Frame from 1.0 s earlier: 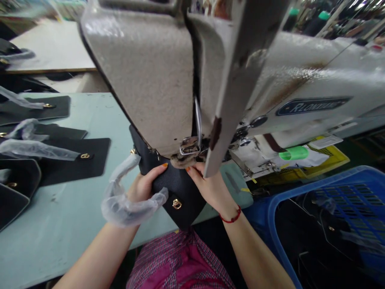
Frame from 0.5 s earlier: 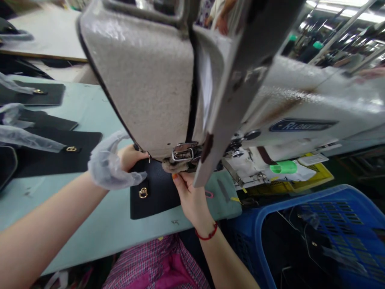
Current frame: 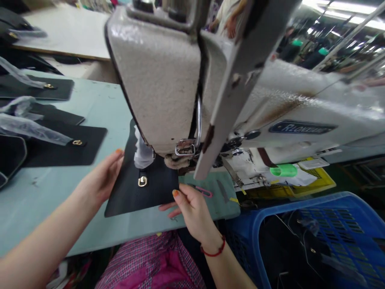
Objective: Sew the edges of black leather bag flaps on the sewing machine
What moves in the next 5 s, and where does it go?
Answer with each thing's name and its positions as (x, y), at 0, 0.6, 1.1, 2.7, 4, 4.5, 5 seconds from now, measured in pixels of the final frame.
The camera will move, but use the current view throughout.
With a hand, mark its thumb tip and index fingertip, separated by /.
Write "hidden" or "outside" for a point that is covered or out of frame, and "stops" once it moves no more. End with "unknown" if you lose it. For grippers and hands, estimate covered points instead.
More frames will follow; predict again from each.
black leather bag flap with wrapped handle: (141, 173) (150, 176) (150, 177) (145, 161) hidden (127, 190) (128, 188)
left hand: (124, 152)/(138, 156) (164, 189)/(169, 185) (163, 194)/(165, 200) (165, 171)/(163, 182) unknown
right hand: (173, 191)/(164, 190) (176, 200)/(163, 197) (177, 194)/(167, 209) (175, 176)/(168, 187) unknown

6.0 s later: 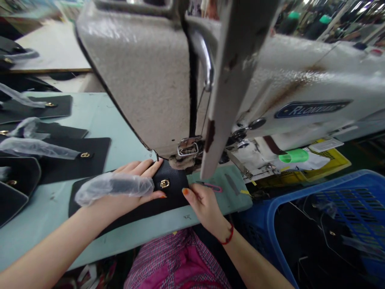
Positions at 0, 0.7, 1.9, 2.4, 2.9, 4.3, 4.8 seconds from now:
black leather bag flap with wrapped handle: (129, 195) (125, 196) (128, 182) (112, 185) (111, 187) (130, 220) (128, 225)
left hand: (165, 193)/(162, 166) (162, 187)/(162, 161) (154, 156)/(149, 166) (170, 170)/(182, 178) (178, 167)/(172, 179) (173, 186)/(181, 192) unknown
right hand: (185, 189)/(193, 202) (186, 196)/(184, 213) (179, 164)/(173, 179) (178, 166)/(172, 179) (181, 194)/(179, 207) (188, 180)/(180, 180) (168, 170)/(173, 188)

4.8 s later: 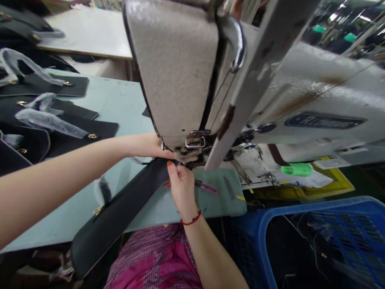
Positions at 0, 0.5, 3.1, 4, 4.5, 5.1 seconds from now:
black leather bag flap with wrapped handle: (123, 209) (149, 228) (171, 130) stops
black leather bag flap with wrapped handle: (67, 136) (67, 136) (118, 222) (106, 199) (79, 240) (119, 219)
right hand: (169, 163)/(172, 181) (174, 167)/(180, 183) (118, 227)/(129, 229) (167, 199)/(169, 186) (150, 203)/(147, 198) (156, 199)/(154, 208)

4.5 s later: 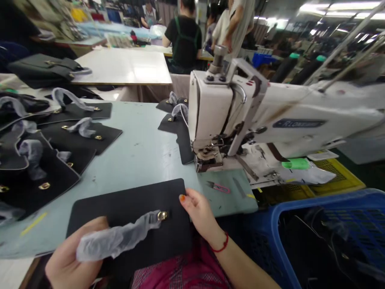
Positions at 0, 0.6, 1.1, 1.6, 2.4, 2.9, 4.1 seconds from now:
black leather bag flap with wrapped handle: (129, 226) (154, 213) (159, 181) (178, 143) (183, 158) (181, 156) (176, 154)
right hand: (181, 196)/(175, 194) (187, 190)/(184, 199) (181, 200)/(175, 193) (198, 170)/(192, 184) (201, 165)/(192, 175) (199, 166)/(192, 177) (193, 163)/(185, 175)

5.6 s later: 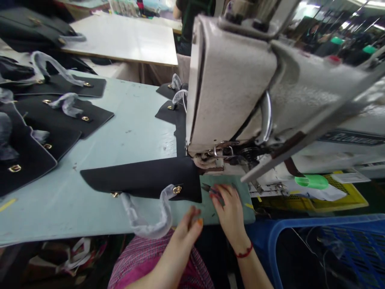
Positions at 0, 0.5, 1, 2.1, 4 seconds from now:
black leather bag flap with wrapped handle: (180, 130) (164, 115) (149, 102) hidden hidden
pink thread snips: (214, 193) (213, 194) (201, 187) (230, 201) (230, 201)
right hand: (214, 195)/(213, 187) (215, 194)/(215, 190) (200, 190)/(200, 187) (196, 181)/(195, 191) (197, 196)/(193, 208)

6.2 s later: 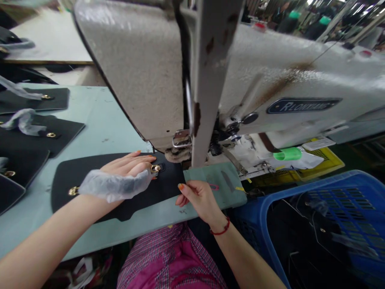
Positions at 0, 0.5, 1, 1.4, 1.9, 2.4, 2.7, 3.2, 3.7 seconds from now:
black leather bag flap with wrapped handle: (117, 185) (123, 186) (127, 182) (134, 176) (132, 175) (133, 175) (129, 175) (126, 173) (128, 194)
left hand: (149, 176)/(151, 171) (149, 162)/(152, 159) (147, 161)/(130, 166) (165, 179)/(172, 178) (168, 166)/(164, 184) (173, 168)/(167, 184) (173, 164)/(167, 180) (172, 161)/(166, 171) (172, 160)/(174, 170)
right hand: (179, 184)/(179, 200) (176, 174)/(177, 190) (174, 164)/(175, 180) (174, 164)/(175, 178) (176, 165)/(175, 181) (183, 177)/(178, 188) (181, 190)/(176, 202) (180, 193)/(176, 205) (180, 194)/(179, 208)

